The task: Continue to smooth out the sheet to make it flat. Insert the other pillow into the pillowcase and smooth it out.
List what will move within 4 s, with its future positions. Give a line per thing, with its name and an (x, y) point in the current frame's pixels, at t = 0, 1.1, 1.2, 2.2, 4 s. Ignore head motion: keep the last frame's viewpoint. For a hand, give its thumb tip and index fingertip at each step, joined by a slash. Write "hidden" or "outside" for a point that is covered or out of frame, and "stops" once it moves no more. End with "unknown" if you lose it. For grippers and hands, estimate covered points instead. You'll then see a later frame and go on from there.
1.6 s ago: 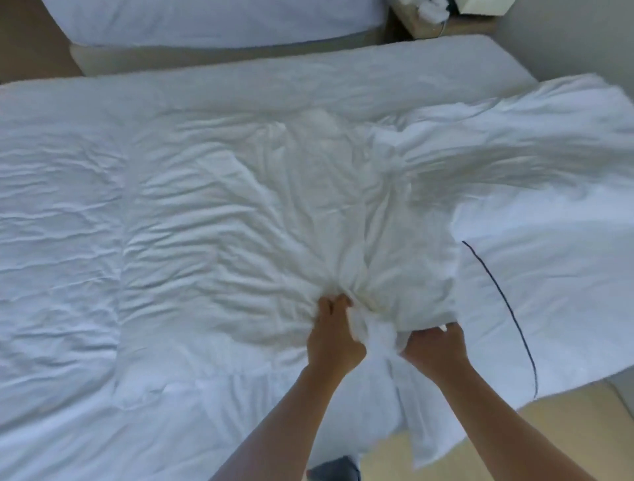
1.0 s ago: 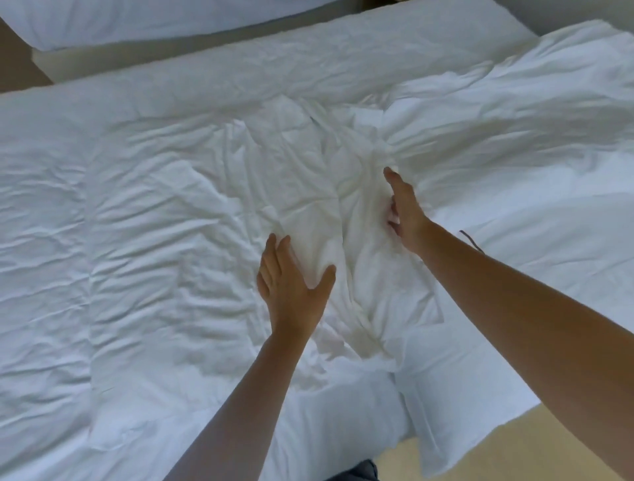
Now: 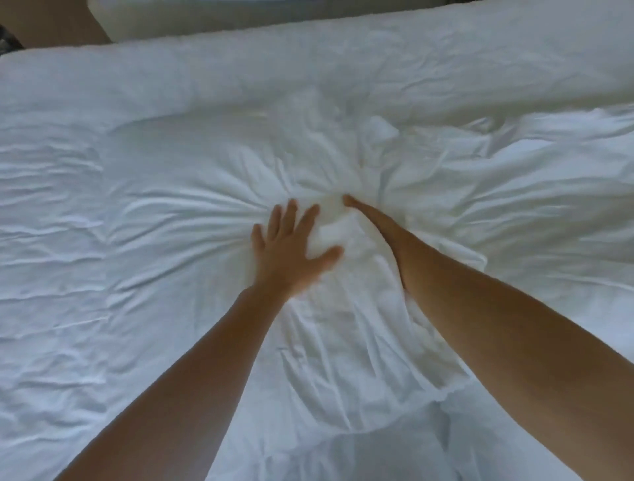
wrinkled plain white pillow: (267, 273) (234, 269) (235, 271) (189, 264) (189, 264)
soft plain white pillow: (530, 203) (530, 203) (530, 203) (530, 203) (595, 89)
left hand: (341, 243)/(314, 198) (356, 325)/(322, 282) (353, 331)/(321, 288) (633, 429)/(615, 370) outside
right hand: (341, 194)/(341, 208) (389, 307)/(392, 314) (373, 323)/(362, 310) outside outside

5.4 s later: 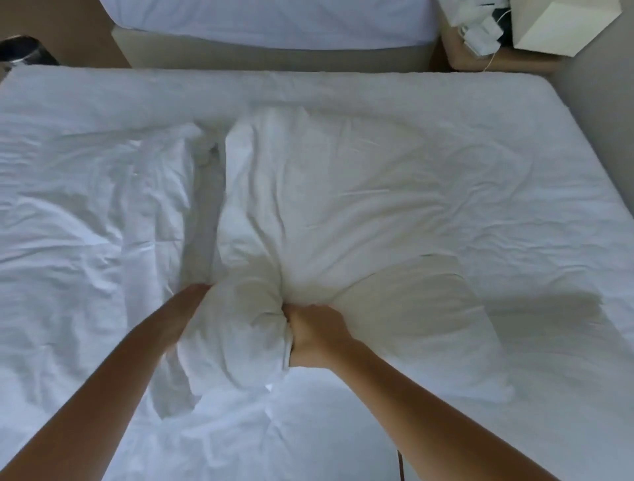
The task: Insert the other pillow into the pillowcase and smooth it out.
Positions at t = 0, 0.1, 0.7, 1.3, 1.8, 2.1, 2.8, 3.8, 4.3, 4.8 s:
wrinkled plain white pillow: (99, 258) (99, 258) (99, 258) (99, 258) (99, 258) (99, 258) (99, 258) (92, 265) (253, 256) (472, 243)
soft plain white pillow: (347, 253) (341, 255) (329, 248) (335, 248) (338, 272) (329, 259) (329, 259) (329, 259) (329, 259) hidden
left hand: (219, 282)/(230, 290) (214, 271)/(215, 271) (300, 256)/(281, 223) (295, 257)/(281, 230) (310, 333)/(291, 296) (300, 401)/(277, 356) outside (35, 325)/(51, 307) unknown
right hand: (272, 353)/(271, 317) (271, 351)/(273, 308) (376, 266)/(392, 238) (390, 254)/(402, 237) (384, 347)/(402, 307) (383, 369)/(400, 325) outside/(5, 324) (91, 305)/(126, 286) unknown

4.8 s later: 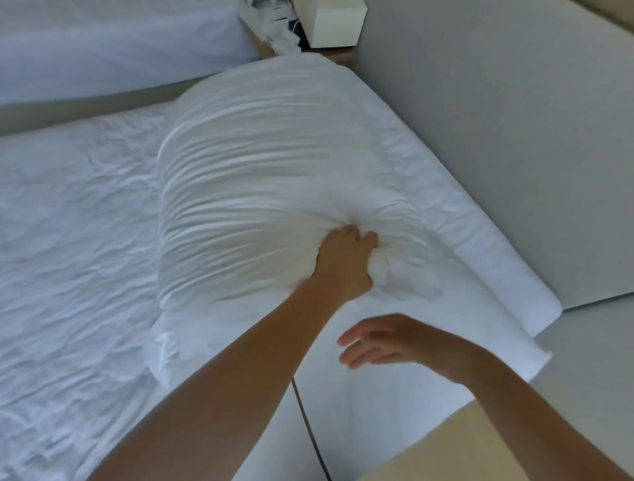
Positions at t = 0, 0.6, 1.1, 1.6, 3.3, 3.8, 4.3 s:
wrinkled plain white pillow: (287, 198) (242, 185) (251, 212) (242, 209) hidden hidden (420, 103)
left hand: (367, 275)/(371, 242) (305, 222)/(285, 171) (340, 256)/(333, 222) (339, 249)/(338, 211) unknown
right hand: (354, 336)/(338, 346) (256, 118)/(296, 99) (299, 152)/(325, 137) (263, 138)/(282, 120) unknown

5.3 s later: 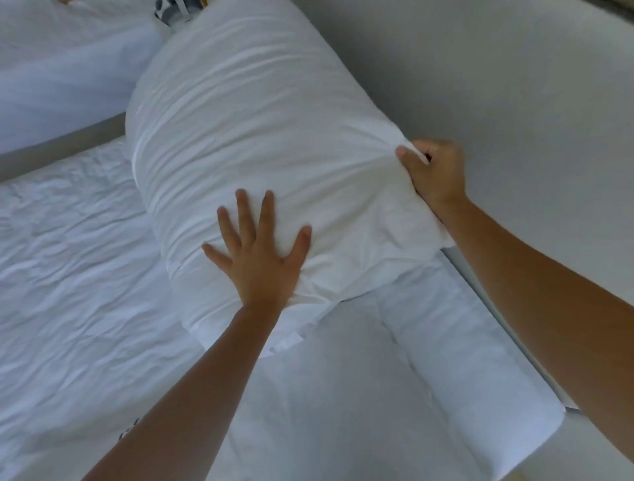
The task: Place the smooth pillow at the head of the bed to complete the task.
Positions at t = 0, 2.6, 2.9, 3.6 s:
wrinkled plain white pillow: (277, 169) outside stops
white pillow with red stripe: (322, 412) (11, 363) (288, 172) (314, 164)

